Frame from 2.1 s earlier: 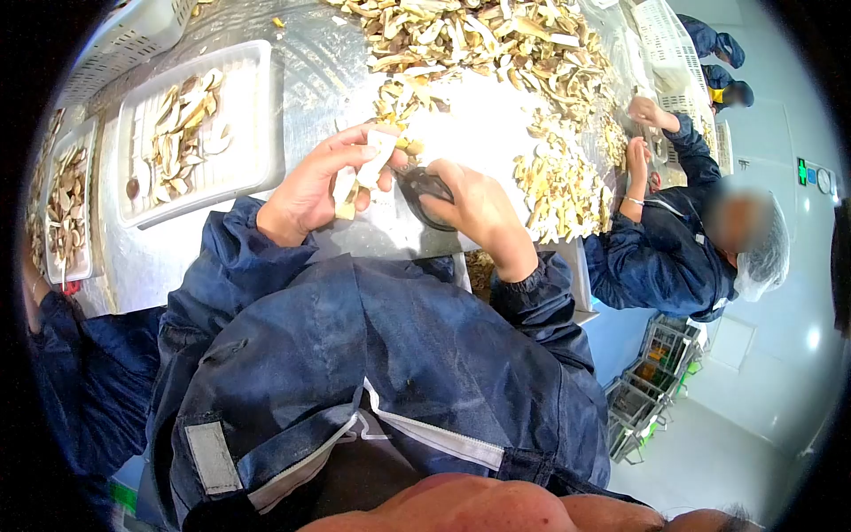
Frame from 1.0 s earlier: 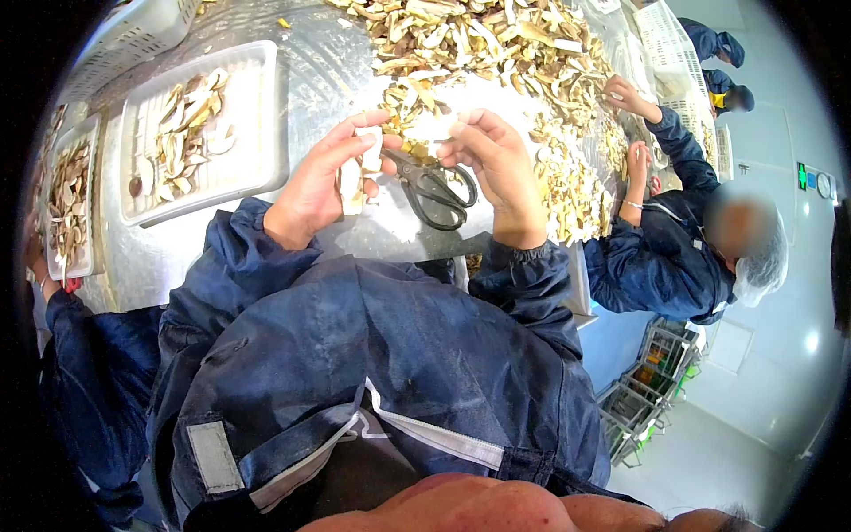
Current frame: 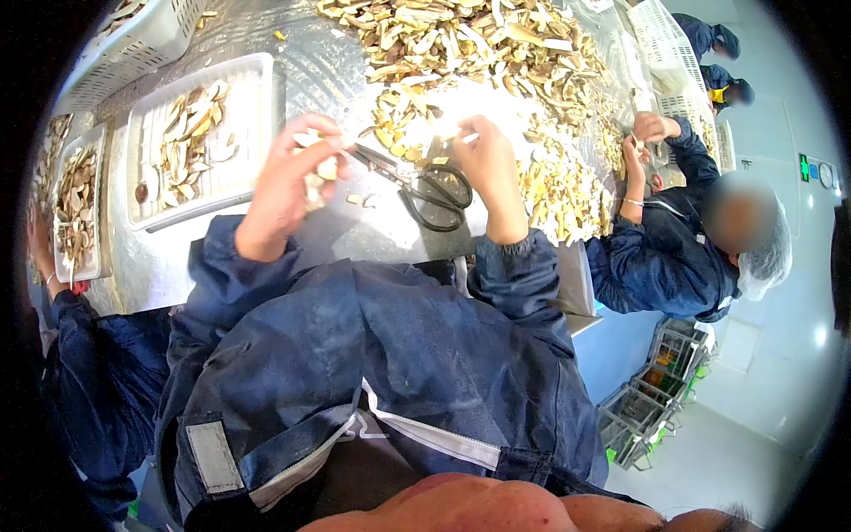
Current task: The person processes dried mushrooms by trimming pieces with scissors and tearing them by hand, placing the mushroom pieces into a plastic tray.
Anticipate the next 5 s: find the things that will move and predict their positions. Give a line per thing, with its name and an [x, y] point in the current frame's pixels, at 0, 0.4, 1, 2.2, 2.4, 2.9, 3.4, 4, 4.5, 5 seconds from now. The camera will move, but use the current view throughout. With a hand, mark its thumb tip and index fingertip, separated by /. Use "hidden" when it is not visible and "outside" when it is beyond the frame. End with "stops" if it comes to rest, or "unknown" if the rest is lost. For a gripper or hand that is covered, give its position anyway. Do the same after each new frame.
bunch of long pale mushroom slices: [319, 166] [206, 115] hidden hidden hidden hidden hidden hidden hidden hidden
left hand: [338, 141]/[340, 133] [213, 101]/[187, 73] [400, 151]/[418, 159] [337, 123]/[364, 123] [345, 131]/[366, 128] [338, 127]/[365, 130] [337, 124]/[357, 122] [336, 125]/[349, 124] [346, 128]/[352, 131] [345, 129]/[351, 130]
right hand: [458, 135]/[463, 130] [445, 127]/[449, 120] [439, 155]/[451, 152] [425, 119]/[422, 106] [435, 123]/[439, 116] [417, 123]/[425, 118] [402, 99]/[415, 101] [393, 134]/[394, 123] [430, 82]/[431, 66] [415, 119]/[416, 111]

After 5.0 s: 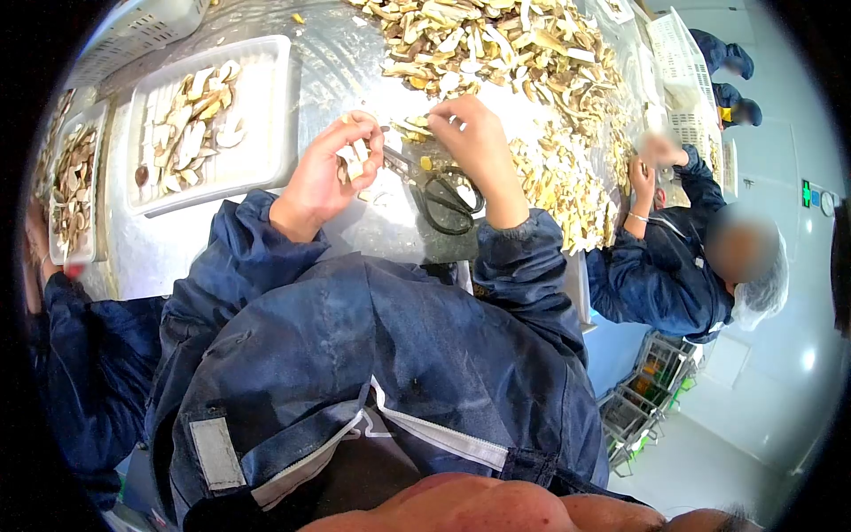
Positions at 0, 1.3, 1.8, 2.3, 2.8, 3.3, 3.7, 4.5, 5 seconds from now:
handful of dried mushroom slices: [352, 158] [352, 150] [341, 144] [347, 154] [362, 160] [373, 156] [366, 161] [367, 168] [368, 173]
left hand: [364, 125]/[370, 127] [350, 109]/[372, 114] [328, 104]/[355, 111] [345, 115]/[366, 119] [360, 120]/[389, 127] [360, 119]/[392, 123] [365, 126]/[383, 118] [372, 126]/[389, 120] [374, 129]/[397, 135]
right hand: [436, 120]/[437, 111] [407, 140]/[408, 143] [418, 133]/[424, 131] [408, 134]/[409, 131] [437, 97]/[450, 80] [428, 100]/[440, 91] [434, 103]/[442, 100] [411, 130]/[431, 120] [392, 146]/[397, 128]

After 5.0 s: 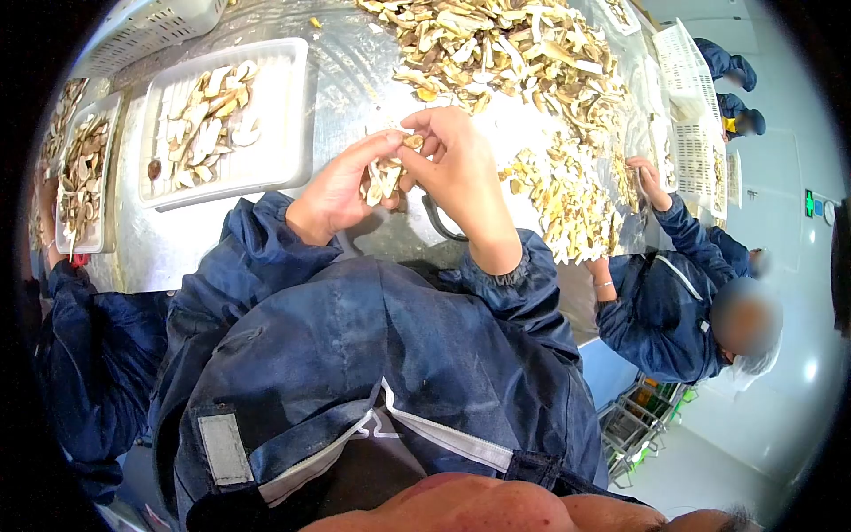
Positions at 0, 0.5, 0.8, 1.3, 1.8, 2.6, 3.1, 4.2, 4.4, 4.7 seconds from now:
handful of dried mushroom slices: [383, 177] [356, 147] [219, 92] [216, 109] hidden hidden hidden hidden hidden hidden
handful of brown and yellow mushroom pieces: hidden hidden hidden hidden [386, 146] [371, 133] [367, 139] [411, 187] stops
left hand: [391, 134]/[412, 140] [351, 109]/[366, 111] [223, 75]/[223, 63] [351, 97]/[356, 74] [382, 118]/[396, 123] [375, 114]/[378, 118] [373, 114]/[387, 102] [420, 147]/[447, 158] [421, 151]/[443, 159] [422, 159]/[432, 169]
right hand: [408, 151]/[413, 134] [451, 122]/[453, 116] [432, 94]/[446, 90] [443, 109]/[434, 120] [434, 101]/[443, 97] [405, 109]/[412, 112] [432, 134]/[444, 135] [474, 142]/[478, 140] [468, 121]/[471, 123] [475, 119]/[486, 120]

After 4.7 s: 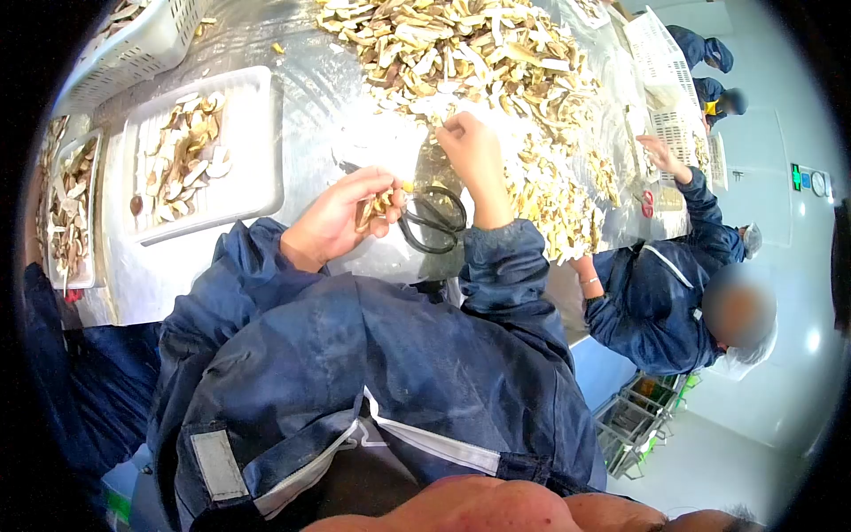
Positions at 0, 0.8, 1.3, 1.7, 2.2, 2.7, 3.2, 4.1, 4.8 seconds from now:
black-handled scissors: [406, 203] [406, 203] [406, 203] [404, 201] [420, 191] [416, 202] [427, 209] [361, 222] [361, 222]
handful of brown and yellow mushroom pieces: [376, 206] [369, 188] [367, 187] [356, 176] [349, 176] [357, 185] [358, 181] [324, 161] [339, 178]
left hand: [386, 177]/[396, 185] [351, 143]/[385, 163] [380, 168]/[392, 157] [368, 161]/[373, 157] [368, 160]/[365, 155] [382, 173]/[380, 173] [384, 177]/[383, 178] [336, 146]/[346, 126] [347, 154]/[361, 146]
right hand: [440, 130]/[452, 130] [417, 119]/[428, 114] [413, 160]/[412, 149] [420, 210]/[428, 194] [432, 228]/[444, 189] [406, 245]/[429, 209] [423, 233]/[439, 214] [361, 180]/[369, 167] [421, 95]/[426, 89]

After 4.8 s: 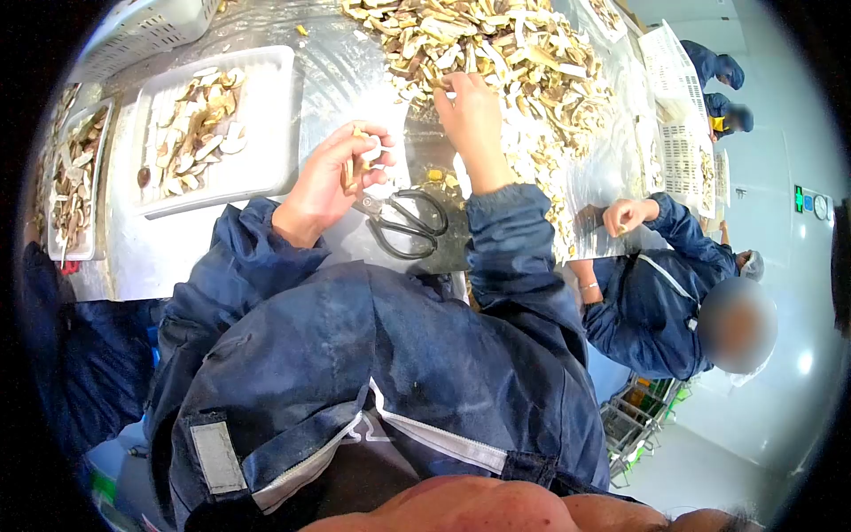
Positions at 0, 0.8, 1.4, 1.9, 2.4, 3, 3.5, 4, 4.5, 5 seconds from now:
handful of brown and yellow mushroom pieces: [358, 162] [352, 163] [364, 159] [335, 145] [285, 119] [227, 92] hidden hidden hidden hidden
left hand: [368, 139]/[382, 132] [365, 136]/[369, 134] [379, 138]/[382, 139] [337, 109]/[344, 113] [221, 75]/[276, 52] [351, 123]/[369, 126] [350, 126]/[365, 121] [352, 125]/[363, 119] [356, 117]/[376, 120] [356, 122]/[374, 124]
right hand: [443, 88]/[448, 83] [421, 110]/[424, 106] [402, 142]/[397, 143] [471, 141]/[471, 135] [432, 135]/[437, 129] [406, 119]/[414, 110] [391, 112]/[398, 100] [398, 83]/[405, 79] [403, 108]/[404, 92] [412, 102]/[418, 95]

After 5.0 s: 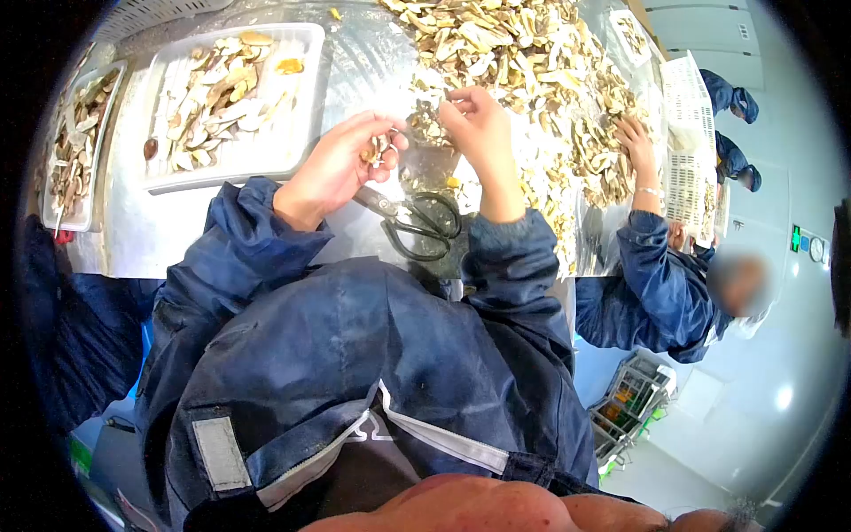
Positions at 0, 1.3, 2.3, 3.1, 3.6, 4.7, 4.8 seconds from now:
left hand: [386, 122]/[404, 125] [401, 129]/[412, 137] [406, 136]/[413, 127] [404, 136]/[412, 133] [405, 142]/[415, 136] [392, 129]/[396, 141] [393, 131]/[397, 141]
right hand: [442, 107]/[448, 100] [420, 126]/[420, 115] [417, 132]/[417, 138] [416, 132]/[414, 141] [424, 134]/[431, 143] [433, 134]/[439, 148] [433, 133]/[438, 147]

